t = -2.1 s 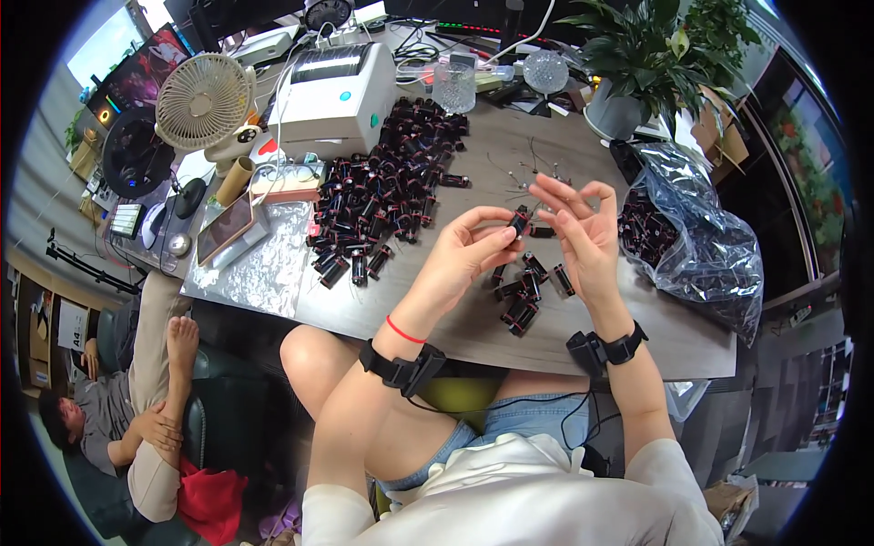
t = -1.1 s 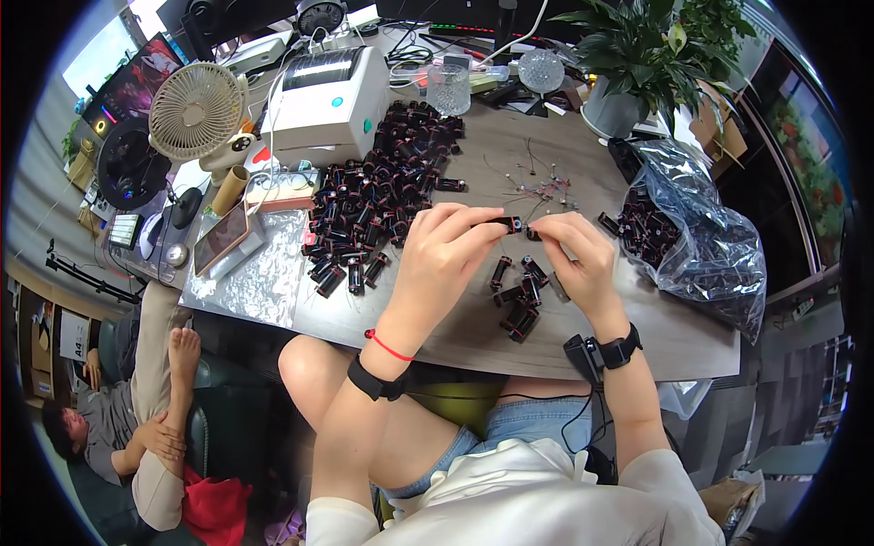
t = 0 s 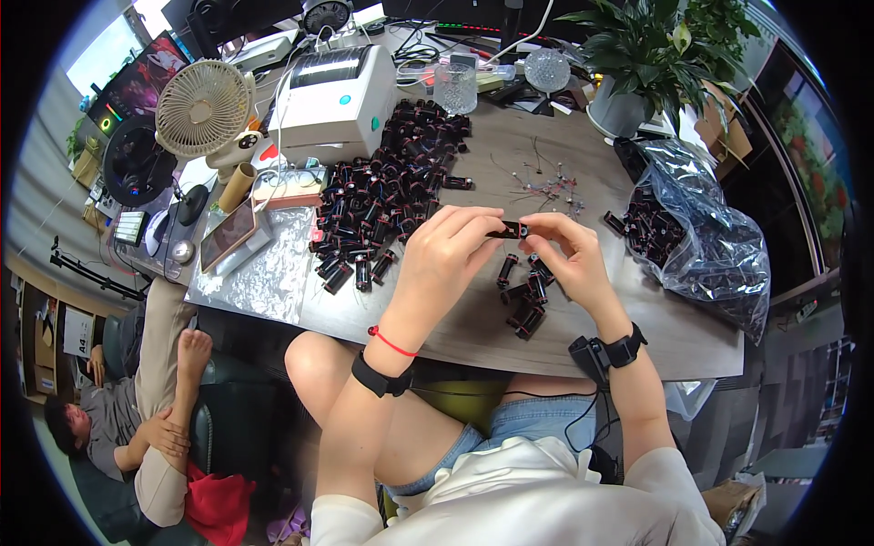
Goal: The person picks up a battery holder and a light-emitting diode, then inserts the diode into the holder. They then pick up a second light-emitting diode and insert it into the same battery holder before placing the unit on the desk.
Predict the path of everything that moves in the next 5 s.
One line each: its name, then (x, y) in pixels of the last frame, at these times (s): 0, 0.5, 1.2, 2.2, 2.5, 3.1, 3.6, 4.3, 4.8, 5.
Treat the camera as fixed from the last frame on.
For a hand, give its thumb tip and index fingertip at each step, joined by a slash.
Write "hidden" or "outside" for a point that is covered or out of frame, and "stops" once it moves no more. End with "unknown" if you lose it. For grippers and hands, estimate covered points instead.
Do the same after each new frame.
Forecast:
small LED with wire leads: (524, 231) (515, 234) (508, 241) hidden hidden hidden hidden (507, 248) (533, 232) (530, 225)
left hand: (497, 243)/(497, 231) (493, 234)/(489, 230) (487, 228)/(484, 224) (470, 216)/(468, 212) (466, 211)/(464, 208) (495, 241)/(497, 225) (493, 242)/(490, 234) (501, 236)/(497, 221) stops
right hand: (529, 242)/(520, 221) (529, 242)/(523, 231) (511, 248)/(515, 227) (523, 233)/(524, 215) (523, 232)/(518, 222) (519, 236)/(515, 227) (517, 238)/(513, 229) (514, 255)/(518, 237) (542, 231)/(542, 223) (543, 234)/(536, 226)

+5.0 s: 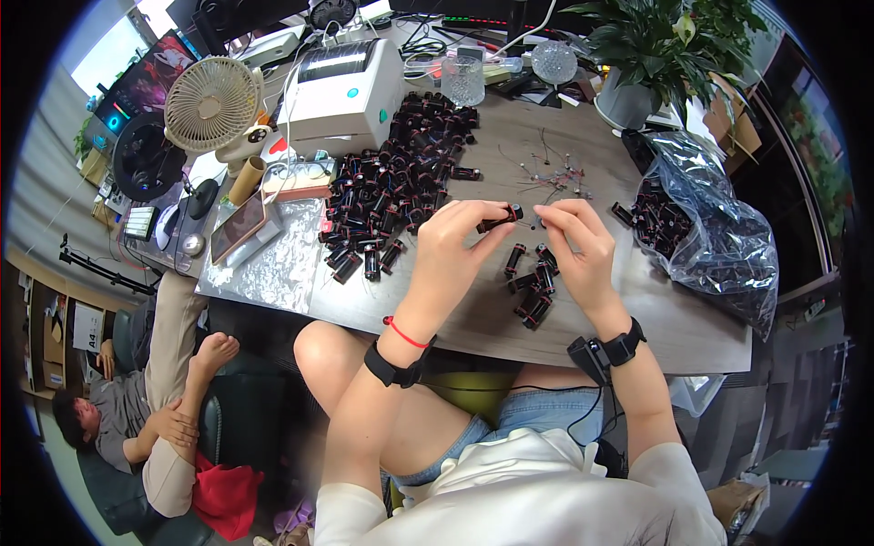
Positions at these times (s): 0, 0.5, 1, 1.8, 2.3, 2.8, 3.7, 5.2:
black cylindrical battery holder: (500, 218) (505, 222) (511, 222) (512, 227) (514, 222) (509, 224) (503, 224) (495, 244)
small LED with wire leads: (537, 214) (533, 218) (528, 221) (525, 225) (524, 223) (519, 223) (515, 225) hidden
left hand: (504, 225)/(502, 211) (506, 232)/(508, 217) (506, 237)/(506, 225) (507, 239)/(507, 223) (498, 230)/(500, 222) (491, 227)/(492, 219) (503, 232)/(499, 225) (489, 219)/(484, 213)
right hand: (549, 223)/(543, 216) (547, 229)/(539, 217) (544, 234)/(538, 220) (531, 232)/(521, 213) (529, 229)/(521, 215) (525, 232)/(519, 219) (523, 233)/(521, 216) (511, 257)/(512, 249)

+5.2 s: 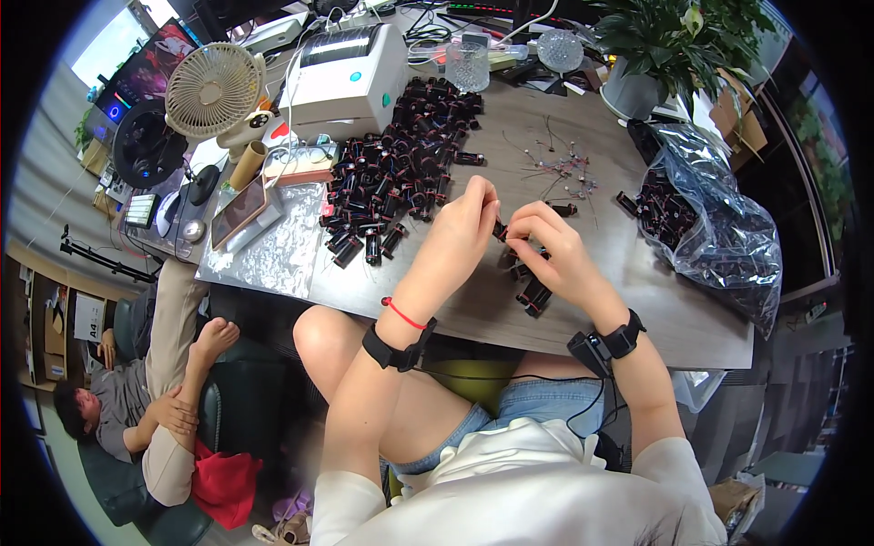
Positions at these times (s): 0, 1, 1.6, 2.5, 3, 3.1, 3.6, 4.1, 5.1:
black cylindrical battery holder: (498, 229) (501, 217) (510, 194) (518, 193) (521, 187) (518, 185) (522, 187) stops
left hand: (493, 204)/(488, 198) (505, 207)/(501, 189) (513, 215)/(514, 193) (518, 219)/(513, 197) (521, 214)/(516, 190) (521, 213)/(514, 186) (525, 215)/(511, 179) (523, 215)/(516, 185) (522, 215)/(522, 187)
right hand: (514, 243)/(516, 235) (521, 229)/(518, 227) (531, 218)/(531, 215) (534, 219)/(539, 213) (533, 218)/(537, 213) (533, 220)/(535, 212) (538, 215)/(537, 212) (539, 214)/(541, 214) (537, 215)/(538, 204)

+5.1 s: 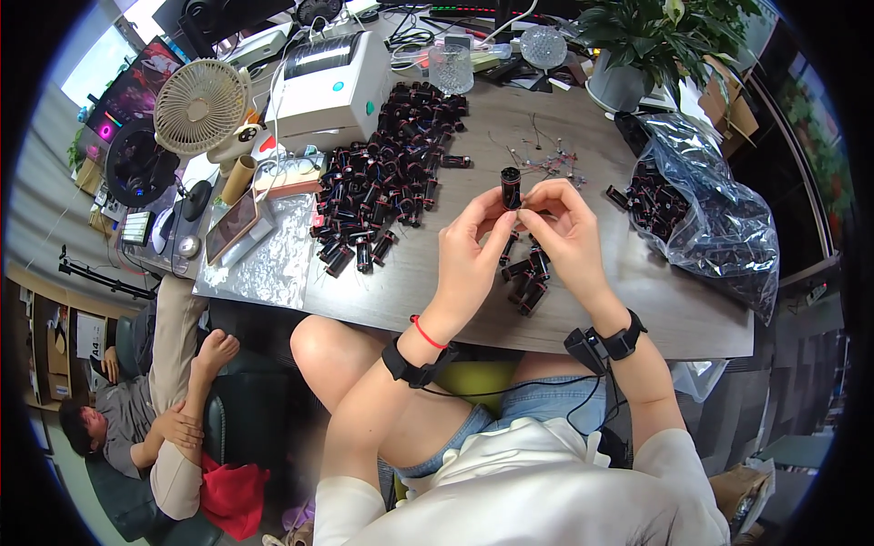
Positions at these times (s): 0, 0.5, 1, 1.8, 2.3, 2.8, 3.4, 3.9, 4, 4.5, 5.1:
black cylindrical battery holder: (511, 188) (508, 194) (499, 187) (497, 225) (497, 229) (497, 227) (488, 191) (481, 165) (445, 136) hidden hidden
left hand: (510, 215)/(508, 187) (505, 216)/(502, 191) (507, 214)/(508, 187) (506, 232)/(505, 198) (503, 233)/(507, 207) (506, 231)/(509, 201) (481, 204)/(481, 181) (472, 170)/(471, 159) (451, 151)/(449, 138) outside unknown
right hand: (524, 214)/(524, 203) (517, 217)/(510, 190) (519, 215)/(511, 183) (524, 224)/(512, 208) (522, 223)/(509, 211) (518, 217)/(507, 201) (493, 188)/(480, 180) (488, 157)/(478, 154) (501, 154)/(492, 145) (627, 209)/(613, 182) (625, 221)/(615, 203)

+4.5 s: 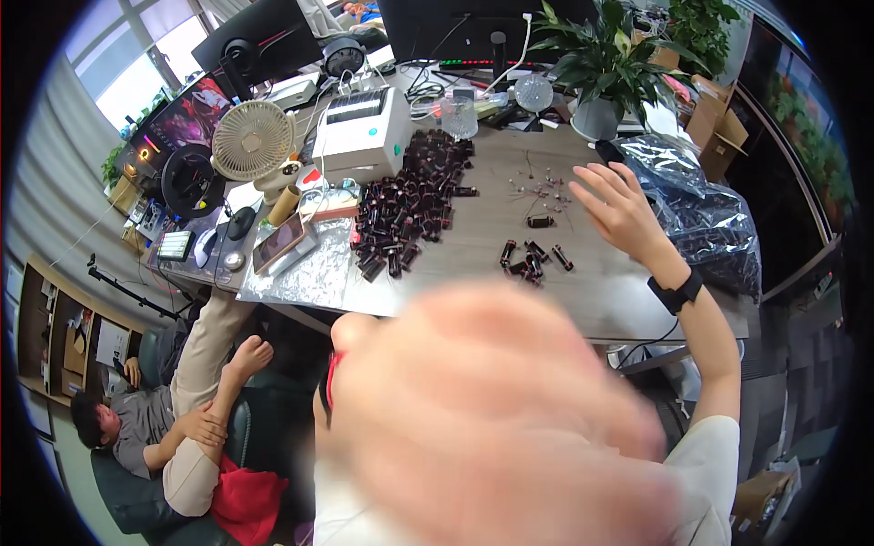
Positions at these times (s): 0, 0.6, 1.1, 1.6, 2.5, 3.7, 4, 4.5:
black cylindrical battery holder: (541, 221) (541, 221) (547, 214) (506, 160) (476, 191) (486, 211) (485, 200) (490, 201)
small LED with wire leads: hidden hidden (550, 192) (579, 148) (487, 187) (484, 200) (488, 200) (493, 199)
left hand: (516, 334)/(578, 313) outside (539, 212)/(546, 210) (518, 176)/(520, 157) (464, 187)/(485, 180) (497, 212)/(491, 193) (487, 201)/(484, 177) (489, 205)/(486, 175)
right hand: (595, 207)/(579, 186) (603, 224)/(593, 210) (555, 195)/(554, 191) (581, 151)/(578, 149) (500, 188)/(495, 171) (494, 194)/(501, 165) (496, 198)/(494, 172) (495, 200)/(496, 184)

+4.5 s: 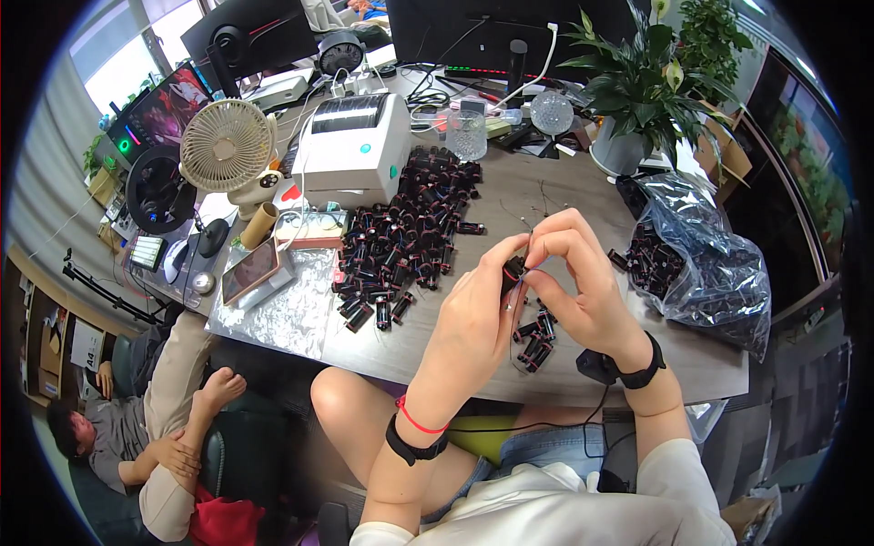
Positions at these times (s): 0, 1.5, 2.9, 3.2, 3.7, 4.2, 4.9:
black cylindrical battery holder: (513, 272) (521, 281) (533, 284) (534, 285) (534, 287) (532, 289) (526, 287)
small LED with wire leads: (523, 278) (526, 282) (541, 290) (543, 290) (540, 289) (538, 288) (534, 284)
left hand: (513, 280)/(516, 243) (523, 293)/(513, 282) (537, 295)/(529, 277) (539, 295)/(530, 275) (538, 297)/(528, 284) (534, 302)/(522, 294) (535, 293)/(530, 278)
right hand: (525, 278)/(530, 260) (528, 283)/(529, 276) (544, 283)/(545, 278) stops

